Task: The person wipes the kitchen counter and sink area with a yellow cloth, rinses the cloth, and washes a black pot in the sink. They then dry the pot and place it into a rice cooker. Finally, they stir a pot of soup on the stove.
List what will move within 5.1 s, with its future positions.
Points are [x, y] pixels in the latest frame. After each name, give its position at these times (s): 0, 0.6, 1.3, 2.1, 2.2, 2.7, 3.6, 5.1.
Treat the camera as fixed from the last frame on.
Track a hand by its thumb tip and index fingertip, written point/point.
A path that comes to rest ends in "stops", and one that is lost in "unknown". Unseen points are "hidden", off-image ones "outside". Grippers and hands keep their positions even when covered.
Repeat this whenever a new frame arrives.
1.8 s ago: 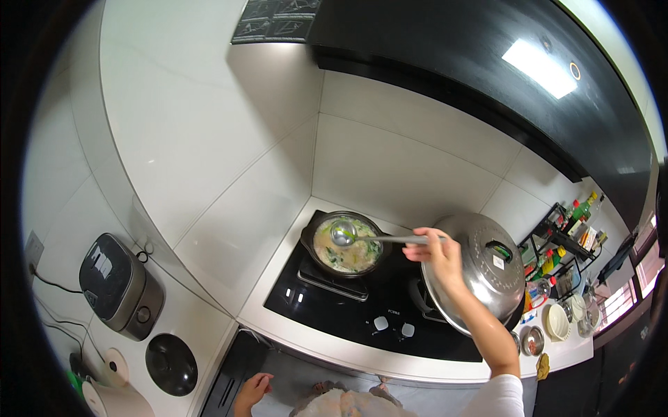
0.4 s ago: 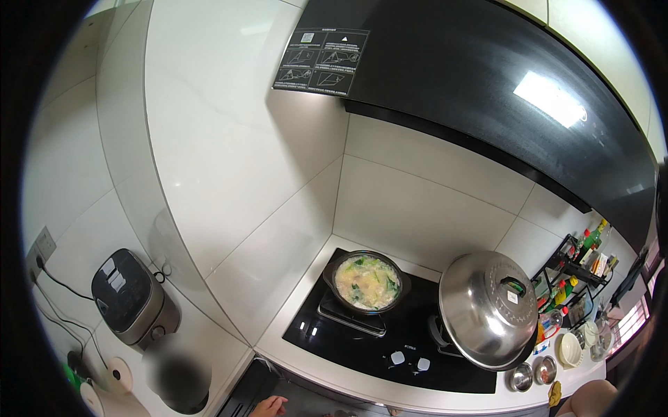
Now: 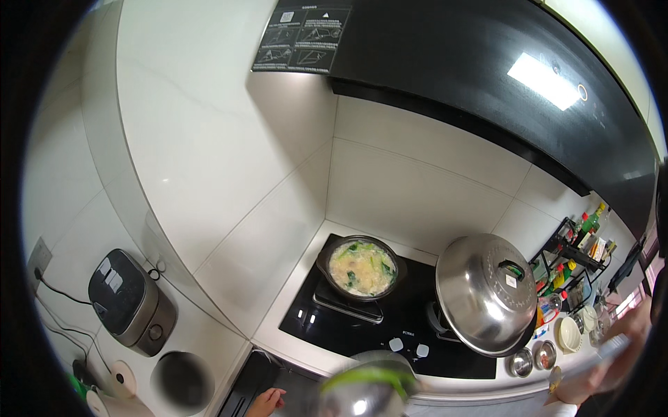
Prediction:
metal ladle: [470, 390] [379, 284] [371, 299] [371, 299] [371, 299] [371, 299] [384, 266] [384, 264]
left hand: [278, 393]/[283, 393] [270, 397]/[277, 399] [270, 401]/[278, 404] [317, 391]/[322, 392] [363, 359]/[367, 359] [336, 404]/[341, 401] [265, 386]/[270, 387] [267, 386]/[271, 386]
right hand: [607, 335]/[609, 310] [392, 307]/[389, 298] [394, 354]/[393, 336] [411, 407]/[413, 403] outside [414, 381]/[418, 361] [390, 286]/[386, 277] [389, 286]/[386, 275]

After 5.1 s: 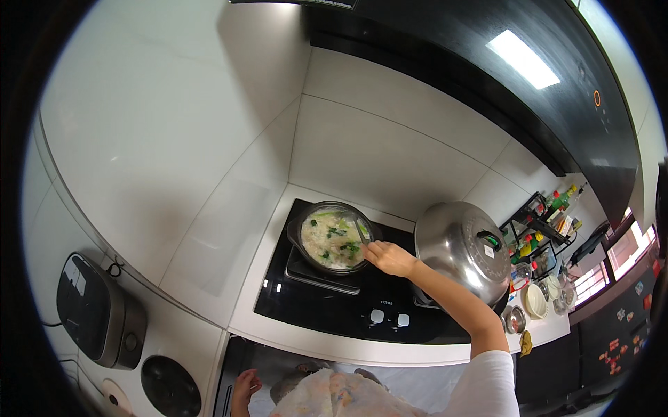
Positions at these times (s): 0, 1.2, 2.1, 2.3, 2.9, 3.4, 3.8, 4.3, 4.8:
metal ladle: [360, 234] [360, 229] [342, 251] [361, 244] [346, 232] [353, 260] [335, 267] [323, 271] [350, 244]
right hand: [368, 257]/[364, 246] [380, 212]/[374, 221] [368, 275]/[359, 265] [389, 276]/[381, 263] [363, 259]/[359, 246] [373, 293]/[369, 278] [353, 298]/[353, 284] [335, 303]/[338, 290] [359, 284]/[361, 269]

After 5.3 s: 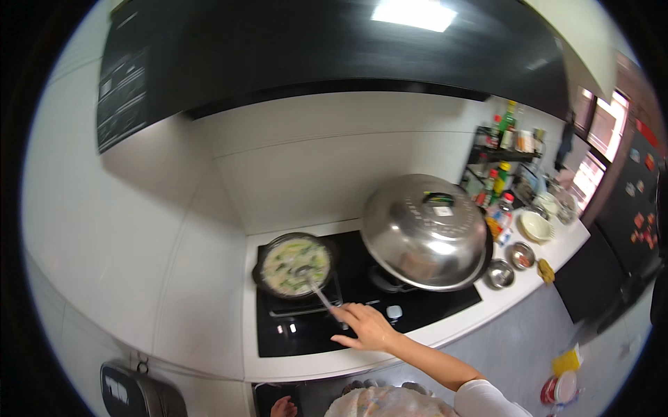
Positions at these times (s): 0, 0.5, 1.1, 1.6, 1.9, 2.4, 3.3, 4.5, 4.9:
metal ladle: [318, 293] [300, 289] [300, 289] hidden hidden hidden hidden hidden hidden
steel bowl of raw meat: [521, 255] [521, 255] [521, 255] [515, 259] [508, 267] [540, 239] [553, 255] [537, 305] [534, 304]
yellow cloth: [546, 270] [546, 270] [546, 270] [537, 269] [550, 254] [581, 235] [550, 250] [508, 269] [541, 252]
left hand: [284, 402]/[288, 398] [381, 371]/[384, 370] [511, 315]/[511, 317] [502, 275]/[489, 274] [494, 286]/[478, 287] [532, 264]/[523, 266] [549, 282]/[539, 283] [534, 332]/[520, 335] [530, 332]/[515, 333]

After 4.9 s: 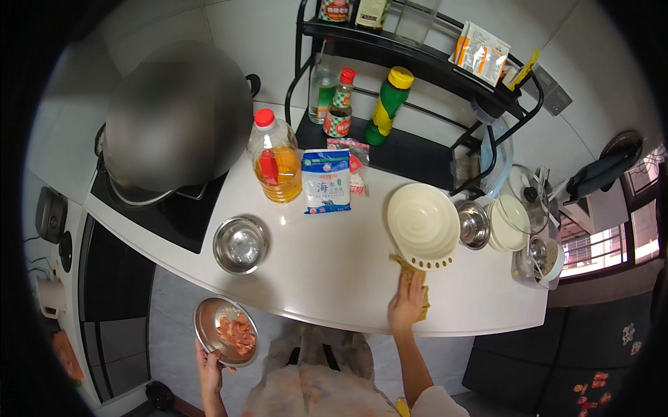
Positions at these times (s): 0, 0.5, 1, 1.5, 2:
steel bowl of raw meat: [227, 332] [218, 345] [268, 320] [351, 262] [351, 262]
yellow cloth: [412, 284] [310, 250] [383, 273] [371, 318] [299, 266]
empty steel bowl: [240, 244] [240, 244] [240, 244] [240, 244] [219, 262]
left hand: [216, 351]/[205, 330] [213, 364]/[202, 343] [256, 336]/[245, 313] [322, 283]/[305, 268] [216, 279]/[213, 268]
right hand: [393, 295]/[396, 276] [285, 248]/[274, 235] [380, 288]/[376, 273] [371, 336]/[353, 324] [276, 258]/[279, 235]

